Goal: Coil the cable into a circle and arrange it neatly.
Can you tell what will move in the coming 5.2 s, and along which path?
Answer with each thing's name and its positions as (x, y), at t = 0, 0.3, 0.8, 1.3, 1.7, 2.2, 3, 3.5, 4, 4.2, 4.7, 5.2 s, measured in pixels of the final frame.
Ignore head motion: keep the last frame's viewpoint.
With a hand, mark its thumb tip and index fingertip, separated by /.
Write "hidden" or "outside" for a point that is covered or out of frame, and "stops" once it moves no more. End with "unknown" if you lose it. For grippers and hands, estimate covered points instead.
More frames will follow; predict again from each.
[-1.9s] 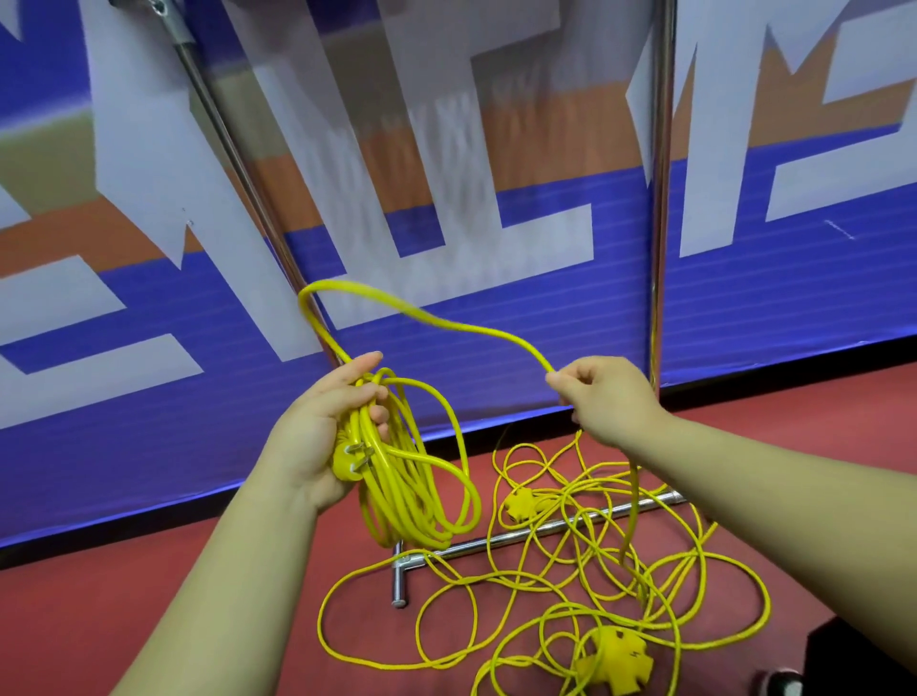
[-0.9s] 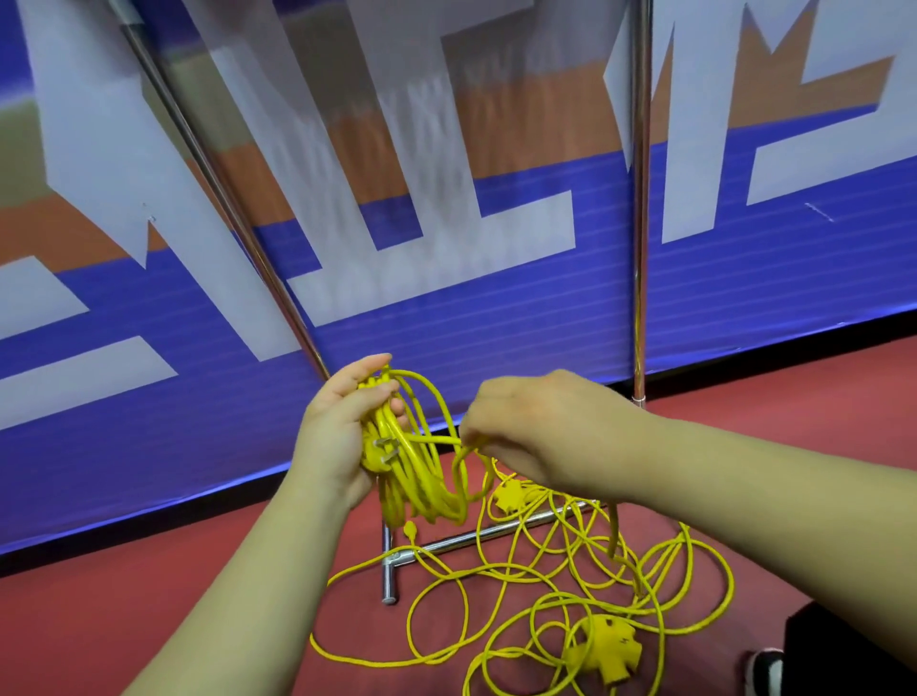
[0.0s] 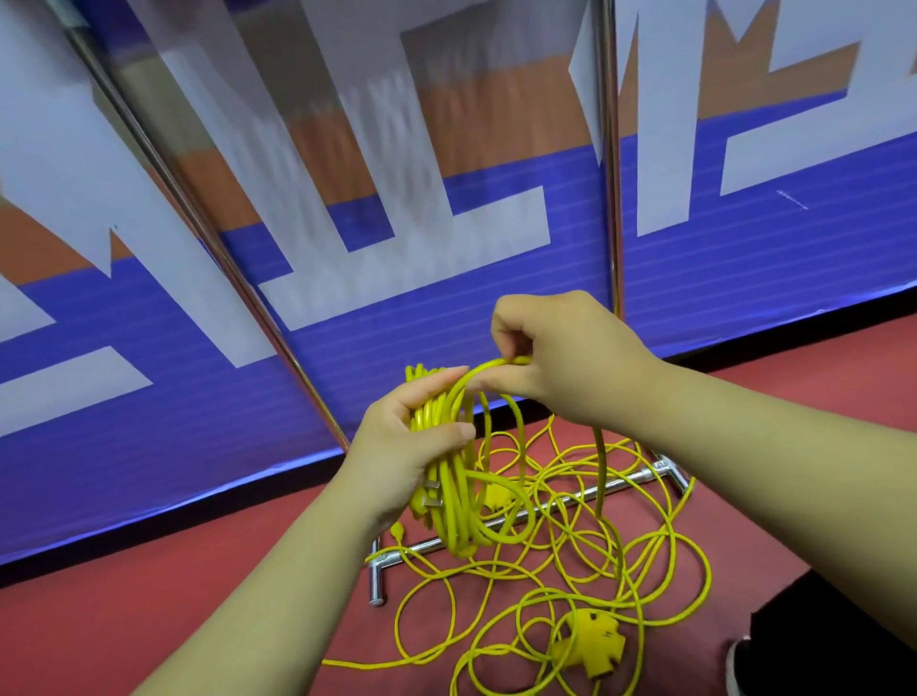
yellow extension cord with plug and multi-socket head: (451, 481) (440, 465) (368, 460) (387, 489) (445, 520) (466, 487) (340, 452) (300, 466) (321, 467) (346, 499) (372, 444) (378, 454)
left hand: (477, 432)/(471, 370) (449, 407)/(441, 336) (359, 393)/(344, 344) (422, 441)/(420, 430) (500, 458)/(500, 429) (489, 397)/(498, 396) (279, 341)/(302, 327) (234, 359)/(254, 351) (277, 365)/(286, 344) (346, 402)/(349, 366) (338, 369)/(329, 336) (360, 386)/(352, 360)
right hand: (469, 384)/(519, 352) (513, 371)/(536, 353) (528, 398)/(541, 381) (489, 331)/(498, 321) (472, 335)/(474, 322) (513, 324)/(504, 303) (431, 469)/(450, 439) (414, 434)/(426, 415) (426, 399)/(416, 395) (474, 292)/(462, 286) (525, 513)/(517, 515) (470, 475)/(441, 483)

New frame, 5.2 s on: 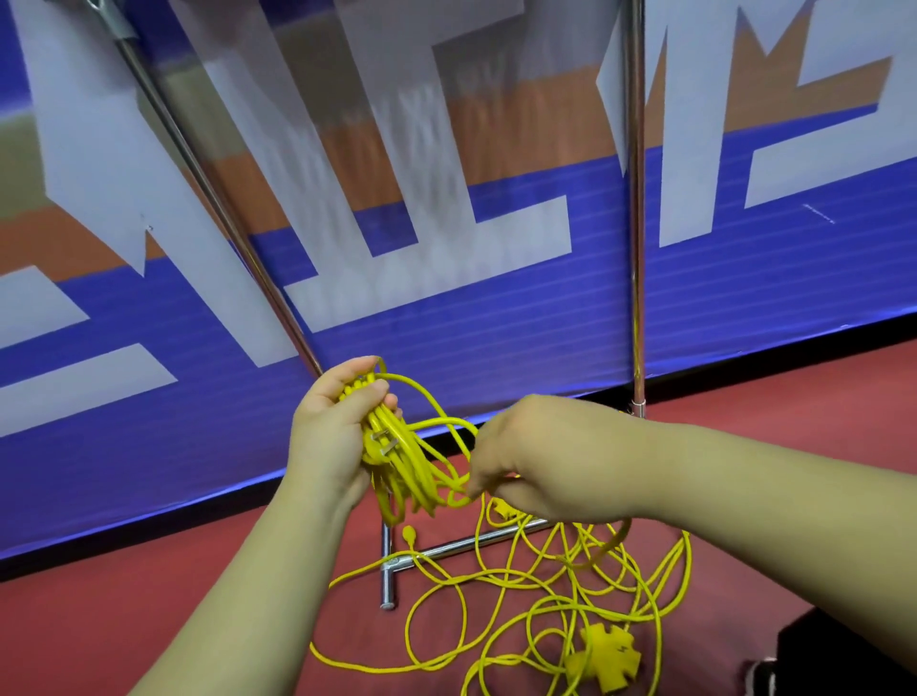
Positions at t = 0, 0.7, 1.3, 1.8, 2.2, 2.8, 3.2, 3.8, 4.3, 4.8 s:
yellow extension cord with plug and multi-socket head: (404, 456) (473, 476) (411, 446) (433, 477) (455, 494) (423, 470) (439, 507) (498, 518) (425, 454) (351, 457)
left hand: (386, 388)/(380, 362) (509, 438)/(499, 388) (423, 394)/(397, 307) (444, 406)/(431, 322) (476, 442)/(467, 331) (427, 424)/(418, 399) (481, 454)/(492, 426) (543, 451)/(547, 438) (438, 375)/(436, 362) (325, 381)/(322, 343)
right hand: (496, 480)/(467, 486) (498, 393)/(531, 364) (543, 364)/(553, 351) (511, 340)/(514, 336) (491, 350)/(529, 341) (534, 397)/(536, 391) (496, 358)/(491, 340) (499, 348)/(506, 329) (544, 530)/(542, 506) (491, 498)/(488, 490)

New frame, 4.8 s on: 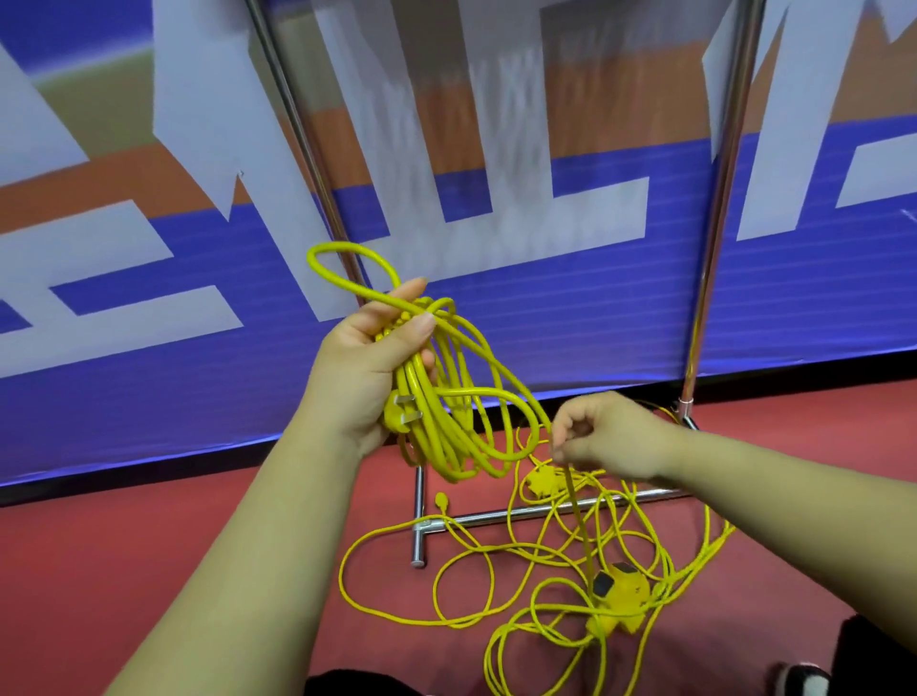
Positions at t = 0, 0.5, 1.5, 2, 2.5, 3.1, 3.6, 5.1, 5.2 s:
yellow extension cord with plug and multi-socket head: (437, 402) (460, 473) (484, 402) (481, 394) (451, 390) (547, 440) (586, 443) (507, 455) (525, 471)
left hand: (434, 321)/(429, 287) (477, 399)/(480, 371) (461, 336)/(454, 299) unknown
right hand: (558, 462)/(559, 453) (573, 290)/(577, 279) unknown

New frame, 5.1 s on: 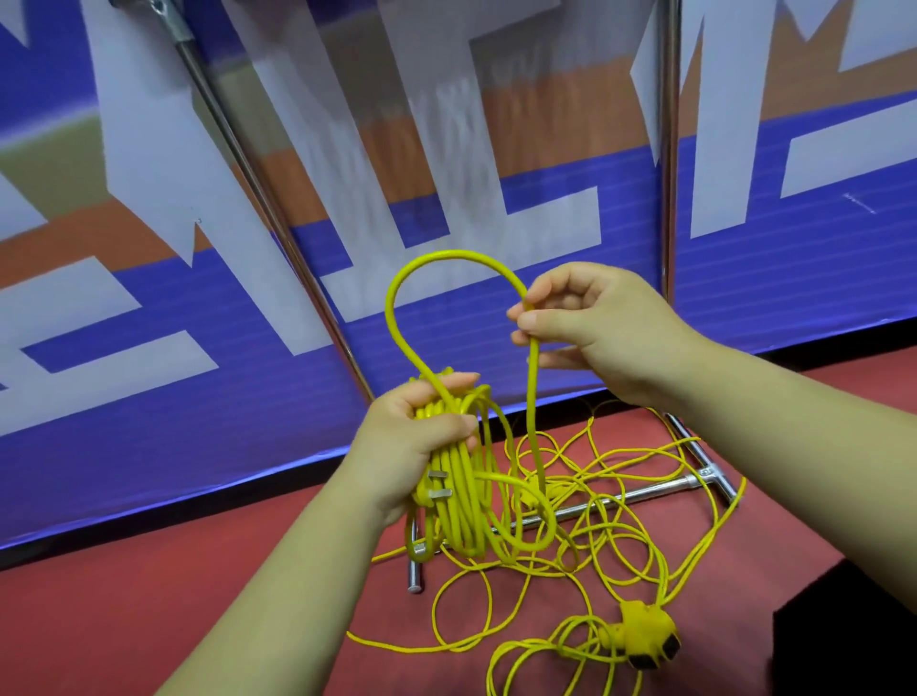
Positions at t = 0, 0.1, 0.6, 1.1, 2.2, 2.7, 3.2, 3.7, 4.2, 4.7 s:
yellow extension cord with plug and multi-socket head: (461, 481) (479, 495) (555, 499) (480, 412) (379, 455) (426, 479) (428, 449) (423, 438) (489, 455) (528, 455)
left hand: (473, 427)/(478, 385) (498, 441)/(505, 398) (576, 436)/(573, 423) (467, 341)/(466, 329) (342, 373)/(342, 359) (429, 403)/(431, 362) (416, 374)/(397, 333) (407, 375)/(396, 340) (495, 409)/(489, 348) (559, 429)/(533, 345)
right hand: (520, 320)/(529, 303) (515, 318)/(524, 300) (540, 298)/(541, 278) (585, 434)/(581, 412) (487, 418)/(488, 412) (514, 302)/(504, 294) (578, 425)/(577, 425) (537, 488)/(516, 488) (516, 407)/(518, 384) (542, 388)/(564, 365)

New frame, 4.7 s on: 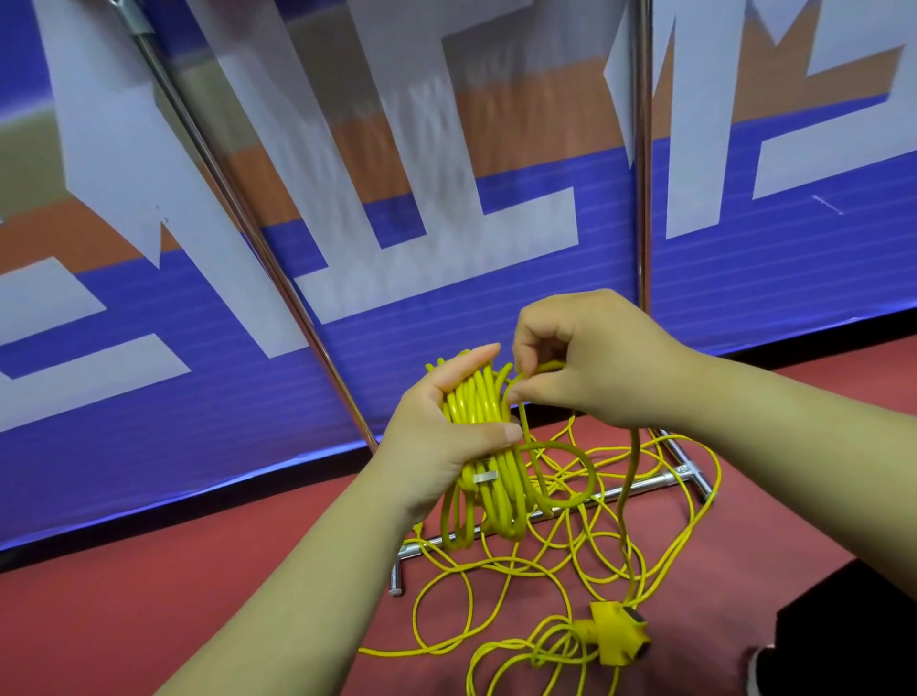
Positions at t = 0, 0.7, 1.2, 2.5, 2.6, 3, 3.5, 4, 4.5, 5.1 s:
yellow extension cord with plug and multi-socket head: (494, 462) (423, 416) (448, 459) (519, 470) (529, 467) (475, 427) (378, 390) (338, 445) (428, 481) (525, 478)
left hand: (526, 435)/(502, 350) (430, 385)/(409, 317) (453, 436)/(452, 378) (553, 431)/(550, 405) (562, 420)/(560, 406) (480, 363)/(485, 354) (319, 311)/(326, 301) (318, 380)/(312, 347) (452, 432)/(453, 402) (553, 432)/(565, 408)
right hand: (508, 394)/(530, 371) (550, 400)/(549, 385) (505, 339)/(508, 322) (500, 317)/(499, 311) (504, 313)/(503, 308) (539, 346)/(557, 331) (484, 453)/(505, 420) (461, 413)/(476, 391) (451, 332)/(464, 316) (519, 295)/(529, 283)

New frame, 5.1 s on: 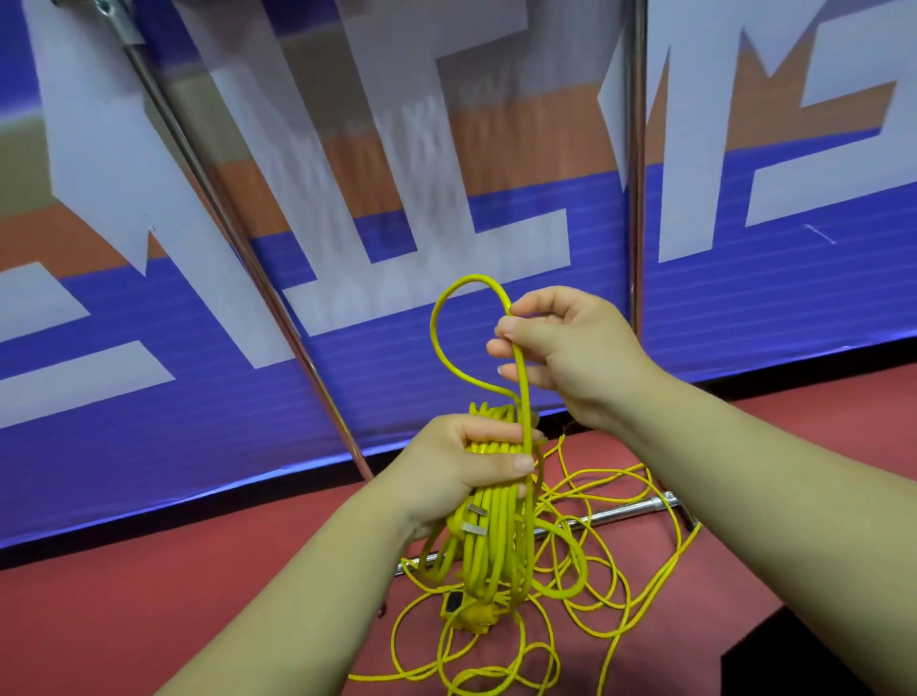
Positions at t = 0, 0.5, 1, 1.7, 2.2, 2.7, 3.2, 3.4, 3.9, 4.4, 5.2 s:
yellow extension cord with plug and multi-socket head: (499, 514) (438, 465) (392, 477) (359, 466) (351, 467) (409, 495) (447, 501) (443, 496) (379, 457) (359, 453) (371, 497)
left hand: (530, 466)/(542, 442) (445, 400)/(450, 380) (397, 410)/(406, 384) (320, 406)/(324, 372) (328, 413)/(322, 372) (418, 440)/(414, 383) (482, 478)/(470, 380) (475, 469)/(466, 376) (373, 418)/(366, 336) (319, 427)/(316, 342) (364, 419)/(325, 341)
right hand: (500, 324)/(510, 312) (493, 435)/(511, 410) (419, 466)/(445, 441) (543, 446)/(531, 447) (530, 532)/(502, 533) (447, 478)/(433, 459) (465, 445)/(480, 416) (483, 436)/(495, 414) (539, 523)/(545, 493) (488, 538)/(491, 531) (505, 333)/(504, 329)

